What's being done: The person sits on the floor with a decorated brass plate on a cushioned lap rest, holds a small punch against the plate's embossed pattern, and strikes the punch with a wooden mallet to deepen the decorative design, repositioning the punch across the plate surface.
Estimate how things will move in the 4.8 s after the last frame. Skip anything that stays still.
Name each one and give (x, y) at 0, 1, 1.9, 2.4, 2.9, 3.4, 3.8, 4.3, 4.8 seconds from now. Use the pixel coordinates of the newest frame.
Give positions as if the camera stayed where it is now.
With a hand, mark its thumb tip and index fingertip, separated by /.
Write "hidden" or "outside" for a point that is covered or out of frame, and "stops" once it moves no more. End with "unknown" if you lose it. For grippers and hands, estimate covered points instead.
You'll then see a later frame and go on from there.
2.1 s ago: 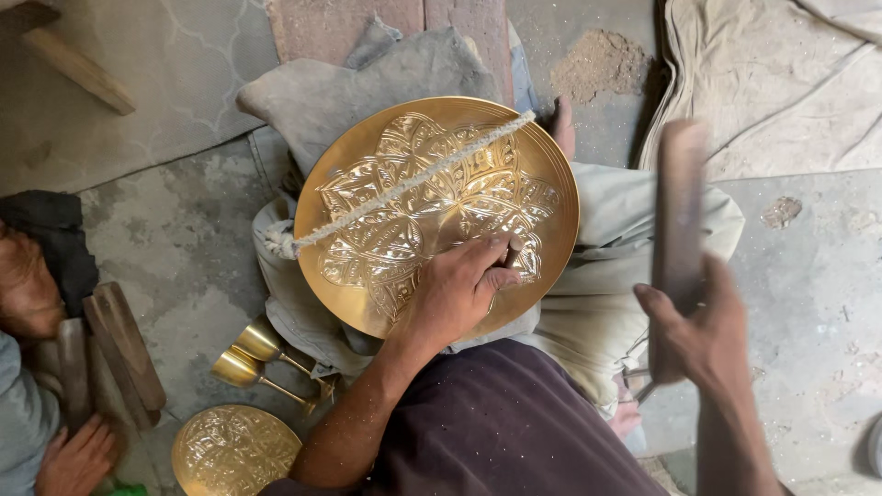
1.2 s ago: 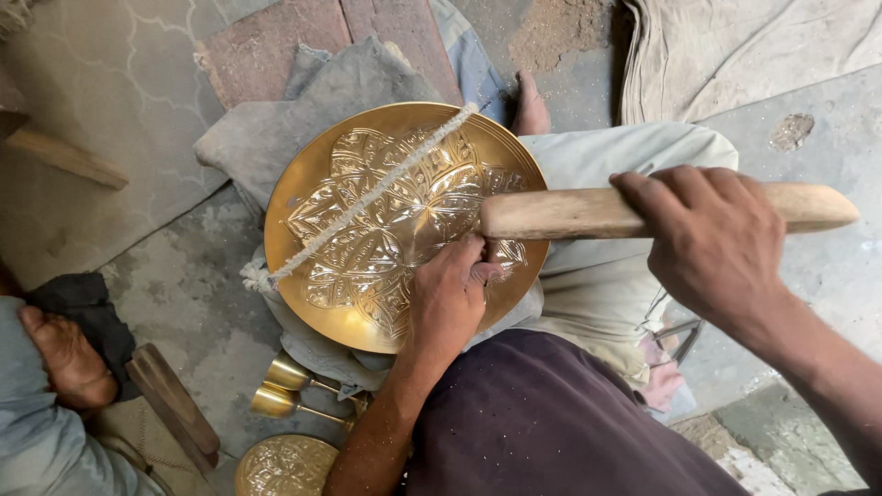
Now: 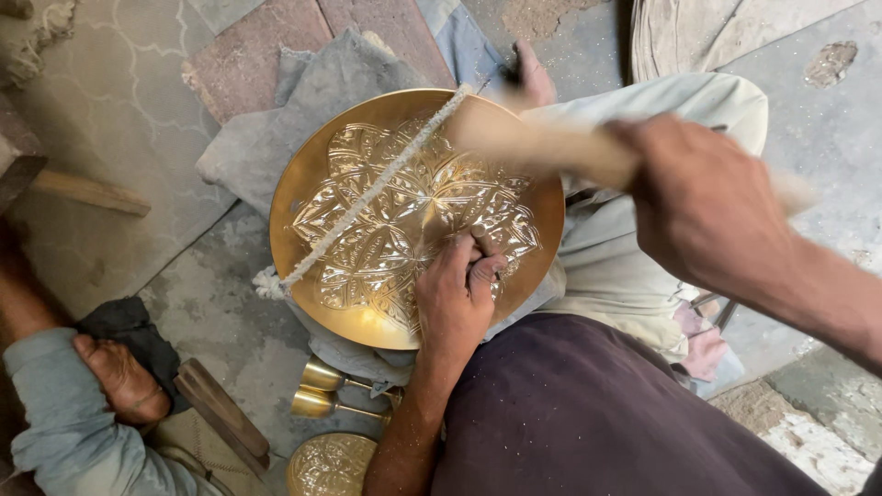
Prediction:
long wooden mallet stick: (627, 161) (624, 141) (666, 228) (661, 247) (669, 263) (678, 281) (695, 235) (689, 263) (697, 281)
small engraving punch: (481, 241) (477, 248) (484, 261) (488, 266) (492, 269) (500, 275) (504, 281) (506, 291) (512, 302)
left hand: (502, 255)/(486, 249) (493, 260)/(479, 259) (499, 275)/(481, 263) (501, 289)/(482, 270) (500, 293)/(484, 274) (500, 299)/(492, 274) (501, 305)/(502, 272) (500, 313)/(500, 288) (500, 320)/(517, 296)
right hand: (660, 170)/(624, 130) (637, 186)/(645, 123) (637, 224)/(618, 195) (658, 258)/(642, 231) (666, 277)/(661, 252) (675, 292)/(664, 262) (645, 295)/(685, 261) (636, 310)/(679, 260) (636, 322)/(682, 284)

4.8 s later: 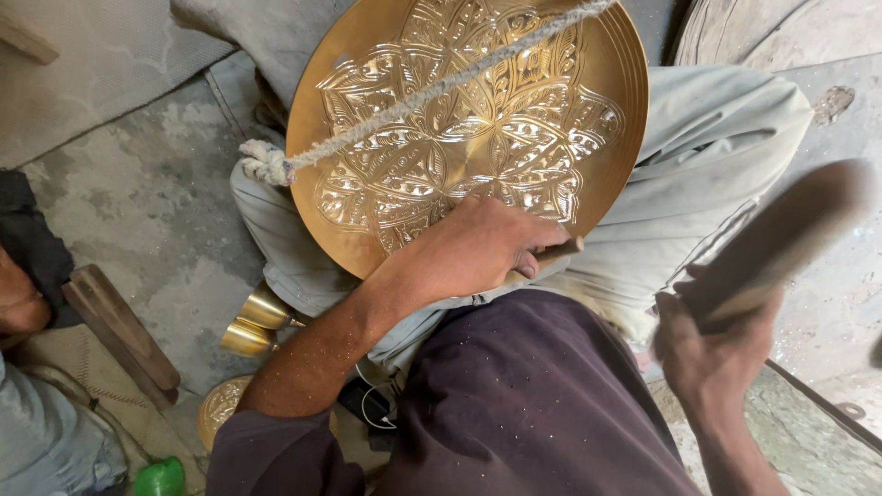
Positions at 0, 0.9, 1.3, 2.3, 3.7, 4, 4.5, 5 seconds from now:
long wooden mallet stick: (755, 265) (684, 137) (626, 146) (644, 115) (595, 100) (564, 95) (569, 97) (561, 112)
small engraving punch: (558, 252) (420, 249) (429, 254) (443, 230) (441, 234) (439, 233) (440, 237) (443, 241)
left hand: (539, 270)/(565, 247) (446, 241)/(421, 237) (451, 246)/(430, 245) (468, 233)/(444, 231) (470, 234)/(445, 242) (468, 232)/(443, 240) (468, 235)/(436, 237) (475, 239)/(441, 243)
right hand: (675, 297)/(733, 266) (693, 135)/(682, 88) (543, 154)/(526, 118) (619, 130)/(601, 95) (598, 107)/(550, 71) (577, 100)/(512, 58) (583, 102)/(523, 75) (571, 110)/(498, 82)

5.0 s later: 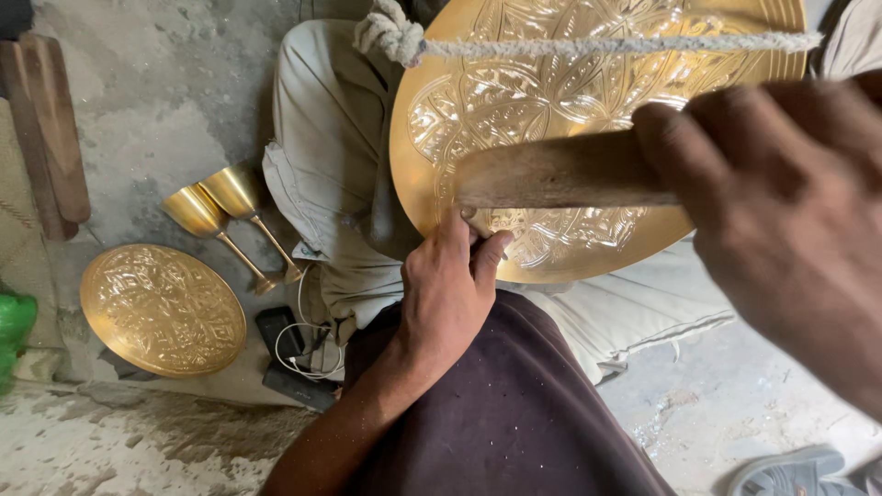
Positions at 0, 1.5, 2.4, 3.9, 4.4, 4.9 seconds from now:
long wooden mallet stick: (696, 160) (706, 173) (669, 291) (595, 371) (613, 304) (764, 318)
small engraving punch: (477, 222) (477, 243) (382, 7) (405, 171) (325, 266) (467, 234)
left hand: (509, 235)/(473, 223) (515, 250)/(483, 251) (460, 48)/(424, 57) (467, 208)/(454, 167) (359, 280)/(336, 246) (498, 243)/(478, 232)
right hand: (701, 163)/(660, 98) (703, 161)/(704, 111) (645, 280)/(690, 283) (703, 272)/(702, 258) (594, 291)/(611, 278) (663, 337)/(747, 307)

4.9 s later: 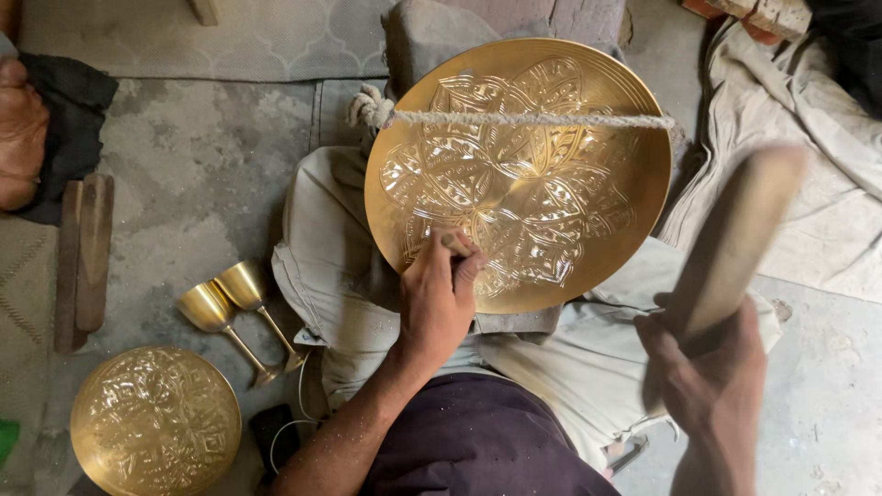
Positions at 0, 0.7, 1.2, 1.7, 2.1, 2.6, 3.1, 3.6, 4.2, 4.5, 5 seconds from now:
long wooden mallet stick: (710, 282) (595, 207) (581, 175) (570, 176) (594, 190) (589, 194) (572, 195) (568, 190) (586, 200) (592, 206) (685, 259)
small engraving punch: (458, 247) (455, 247) (452, 247) (450, 251) (452, 255) (456, 262) (450, 260) (453, 262) (455, 275) (455, 281) (448, 233)
left hand: (484, 250)/(466, 244) (475, 253)/(463, 249) (476, 255)/(461, 252) (474, 256)/(458, 255) (475, 258)/(458, 255) (478, 260)/(458, 261) (477, 265)/(457, 259) (481, 268)/(461, 270) (483, 268)/(466, 266) (484, 269)/(467, 265) (469, 248)/(447, 219)
right hand: (638, 318)/(697, 281) (597, 216)/(574, 172) (587, 182)/(567, 155) (584, 190)/(547, 158) (583, 194)/(554, 168) (589, 194)/(556, 165) (574, 200)/(548, 148) (576, 199)/(553, 154) (574, 190)/(546, 166) (582, 196)/(555, 167) (659, 255)/(694, 243)

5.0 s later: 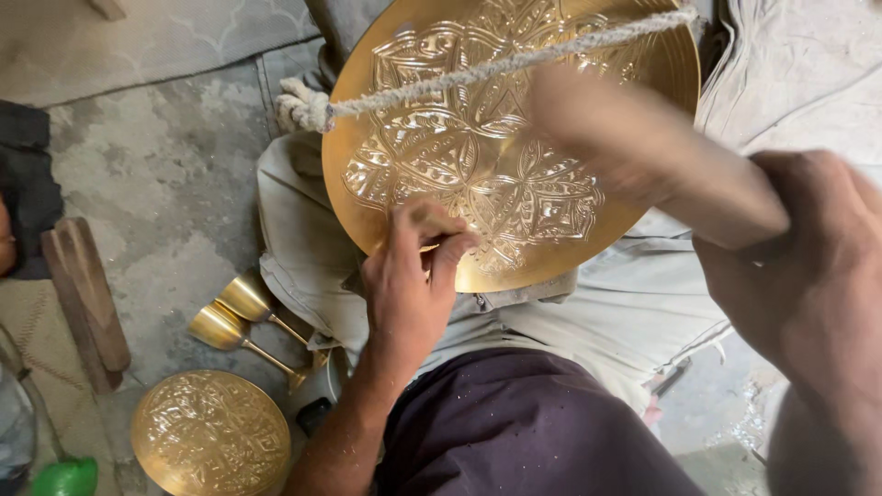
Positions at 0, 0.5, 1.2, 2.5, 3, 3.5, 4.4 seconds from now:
long wooden mallet stick: (737, 204) (767, 228) (737, 232) (693, 244) (665, 270) (660, 290) (648, 299)
small engraving punch: (441, 223) (515, 210) (522, 222) (514, 224) (516, 226) (517, 230) (288, 288)
left hand: (468, 235)/(436, 206) (519, 236)/(520, 200) (518, 240)/(521, 217) (496, 239)/(511, 220) (494, 238)/(511, 224) (497, 243)/(516, 227) (326, 283)/(301, 272)
right hand: (701, 203)/(748, 182) (702, 269)/(736, 253) (695, 255)/(736, 219) (686, 266)/(718, 218) (677, 279)/(702, 241) (669, 291)/(689, 253) (645, 327)/(690, 295)

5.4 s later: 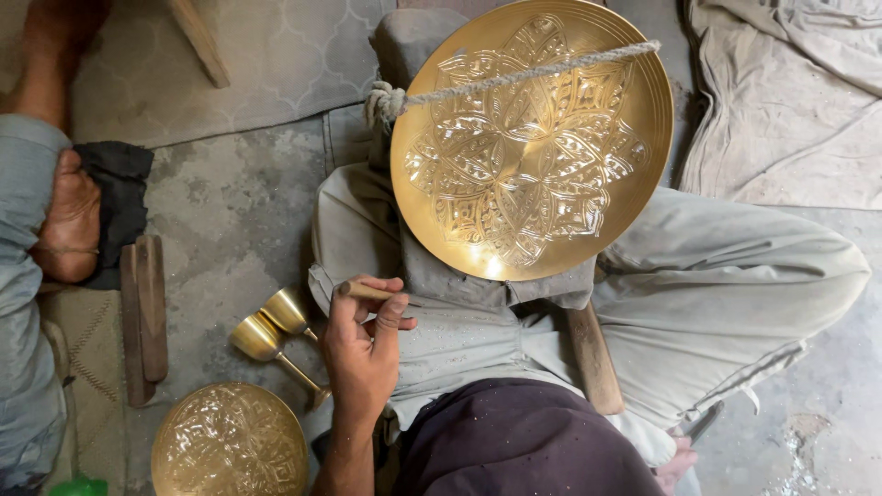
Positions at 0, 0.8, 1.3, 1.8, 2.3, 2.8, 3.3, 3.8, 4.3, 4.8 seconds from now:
long wooden mallet stick: (588, 342) (588, 342) (711, 301) (616, 98) (644, 81) (642, 60) (610, 45) (584, 86) (574, 111) (580, 126)
small engraving punch: (375, 293) (381, 247) (456, 177) (464, 178) (460, 183) (459, 195) (457, 210) (463, 231) hidden hidden
left hand: (400, 297)/(390, 288) (406, 250)/(384, 236) (475, 183)/(454, 175) (481, 185)/(459, 168) (476, 184)/(452, 184) (475, 193)/(457, 201) (480, 206)/(460, 211) (486, 218)/(465, 221) (490, 245)/(480, 256) (502, 268)/(481, 269)
right hand: (642, 343)/(673, 320) (580, 311)/(611, 275) (683, 321)/(715, 264) (639, 132)/(598, 78) (613, 114)/(588, 88) (606, 96)/(565, 65) (589, 75)/(552, 41) (618, 110)/(568, 73) (612, 120)/(561, 85) (608, 136)/(553, 95)

